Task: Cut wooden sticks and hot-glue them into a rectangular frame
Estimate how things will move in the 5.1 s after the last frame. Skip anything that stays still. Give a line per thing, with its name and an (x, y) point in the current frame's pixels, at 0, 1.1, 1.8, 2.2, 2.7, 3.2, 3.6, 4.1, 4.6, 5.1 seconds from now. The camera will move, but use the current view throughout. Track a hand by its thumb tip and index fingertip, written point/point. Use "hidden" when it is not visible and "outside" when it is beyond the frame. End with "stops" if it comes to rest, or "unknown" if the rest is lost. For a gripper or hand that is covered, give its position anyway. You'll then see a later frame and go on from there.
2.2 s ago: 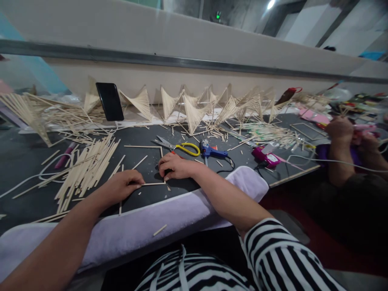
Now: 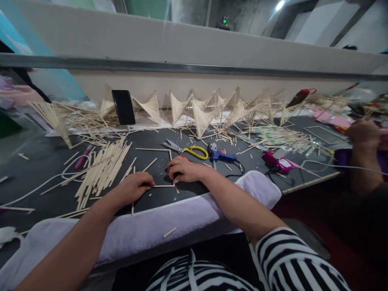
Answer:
long wooden stick: (158, 187) (145, 189) (152, 188) (150, 187) (150, 186) (151, 185) (150, 184) (150, 185) (146, 185) (146, 185)
short wooden stick: (150, 165) (150, 165) (150, 165) (150, 165) (150, 165) (150, 165) (150, 165) (131, 159) hidden hidden
left hand: (148, 186)/(153, 188) (124, 194)/(137, 186) (147, 177)/(150, 177) (166, 187)/(167, 188) (167, 185)/(167, 188) (166, 184)/(166, 187) (165, 182)/(165, 184) (143, 176)/(147, 176) (118, 172)/(117, 174) (150, 151)/(153, 150)
right hand: (173, 183)/(172, 180) (172, 190)/(168, 185) (177, 172)/(174, 170) (176, 178)/(172, 177) (174, 178)/(172, 177) (174, 184)/(172, 183) (174, 181)/(168, 180) (170, 186)/(168, 182) (171, 180)/(169, 182) (171, 180)/(168, 180)

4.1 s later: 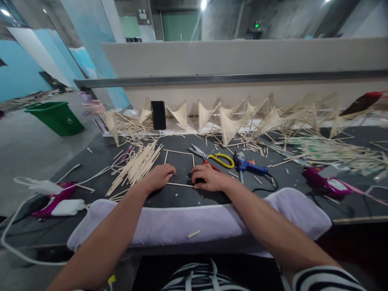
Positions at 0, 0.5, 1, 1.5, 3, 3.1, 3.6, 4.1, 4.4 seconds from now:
long wooden stick: (176, 184) (173, 184) (172, 184) (175, 184) (180, 168) (180, 169) (181, 173) stops
left hand: (172, 175)/(174, 176) (151, 169)/(151, 170) (178, 154)/(181, 153) (178, 150)/(181, 151) (180, 169)/(181, 170) (180, 169)/(183, 170) (184, 172)/(185, 174) (185, 174)/(188, 175) (185, 175)/(191, 175)
right hand: (195, 188)/(194, 184) (196, 183)/(194, 184) (196, 182)/(194, 182) (208, 160)/(207, 155) (198, 167)/(193, 169) (198, 167)/(194, 167) (197, 174)/(194, 172) stops

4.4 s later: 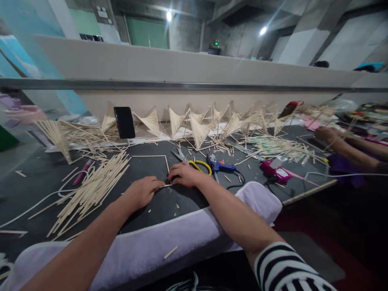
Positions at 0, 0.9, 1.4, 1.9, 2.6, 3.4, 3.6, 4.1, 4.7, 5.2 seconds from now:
blue hot glue gun: (221, 167) (221, 167) (221, 167) (221, 167) (215, 166) (175, 171) (174, 171) (181, 162) (189, 165) (197, 167)
red and yellow scissors: (190, 163) (190, 163) (187, 168) (185, 169) (176, 167) stops
long wooden stick: (156, 188) (156, 188) (150, 178) (148, 175) (149, 172) (143, 172) (141, 175) (143, 184) (146, 181) (149, 189)
left hand: (158, 188)/(165, 187) (159, 188)/(166, 188) (154, 178)/(159, 175) (152, 176)/(156, 172) (147, 174)/(152, 170) (145, 170)/(150, 168) (145, 170)/(150, 174) (155, 182)/(144, 193) (153, 179)/(154, 183) (160, 191)/(162, 193)
right hand: (172, 184)/(169, 181) (173, 183)/(169, 181) (186, 162)/(184, 161) (179, 169)/(176, 169) (226, 169)/(222, 162) (171, 178)/(174, 175) (170, 179)/(173, 177) (182, 166)/(185, 163) (194, 166)/(189, 156) (170, 188)/(169, 192)

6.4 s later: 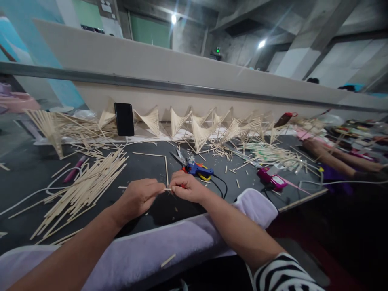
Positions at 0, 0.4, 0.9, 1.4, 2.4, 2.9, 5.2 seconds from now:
blue hot glue gun: (199, 170) (199, 170) (193, 168) (188, 163) (184, 167) (184, 166) (202, 164)
long wooden stick: (149, 188) (144, 184) (141, 183) (140, 182) (140, 179) stops
left hand: (161, 194)/(162, 197) (156, 186)/(162, 180) (154, 184)/(160, 179) (152, 180)/(156, 174) (150, 177)/(153, 172) stops
right hand: (172, 188)/(174, 195) (173, 198)/(169, 202) (200, 173)/(195, 162) (184, 170)/(186, 166) (178, 178)/(183, 181) (177, 177)/(184, 182) (199, 172)/(205, 164)

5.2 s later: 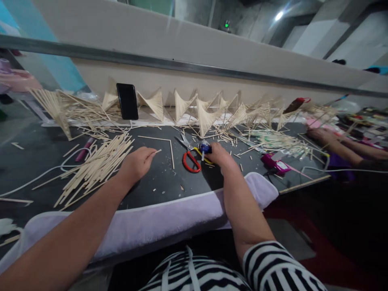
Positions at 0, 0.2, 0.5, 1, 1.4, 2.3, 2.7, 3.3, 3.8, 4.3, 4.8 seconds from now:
long wooden stick: (147, 157) (146, 162) (148, 164) (149, 163) (149, 159) (160, 164) (159, 164) stops
left hand: (156, 156)/(158, 154) (159, 160)/(162, 158) (160, 161)/(163, 160) (161, 162)/(163, 160) (159, 157)/(161, 155) (173, 165)/(174, 165) (170, 165)/(174, 166) stops
right hand: (203, 155)/(209, 148) (209, 157)/(209, 145) (187, 157)/(179, 150) (182, 163)/(178, 161) (174, 161)/(176, 161) (182, 162)/(178, 162) stops

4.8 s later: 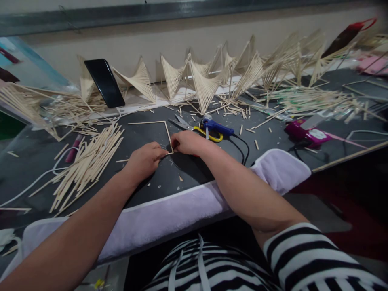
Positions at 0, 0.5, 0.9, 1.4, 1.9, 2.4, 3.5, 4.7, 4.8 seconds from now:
L-shaped wooden stick frame: (163, 122) (161, 122) (154, 124) (154, 124) stops
left hand: (161, 157)/(170, 155) (162, 157)/(169, 155) (162, 158)/(168, 156) (163, 158)/(168, 156) (162, 159)/(167, 156) (160, 161)/(168, 157) (162, 160)/(164, 161) stops

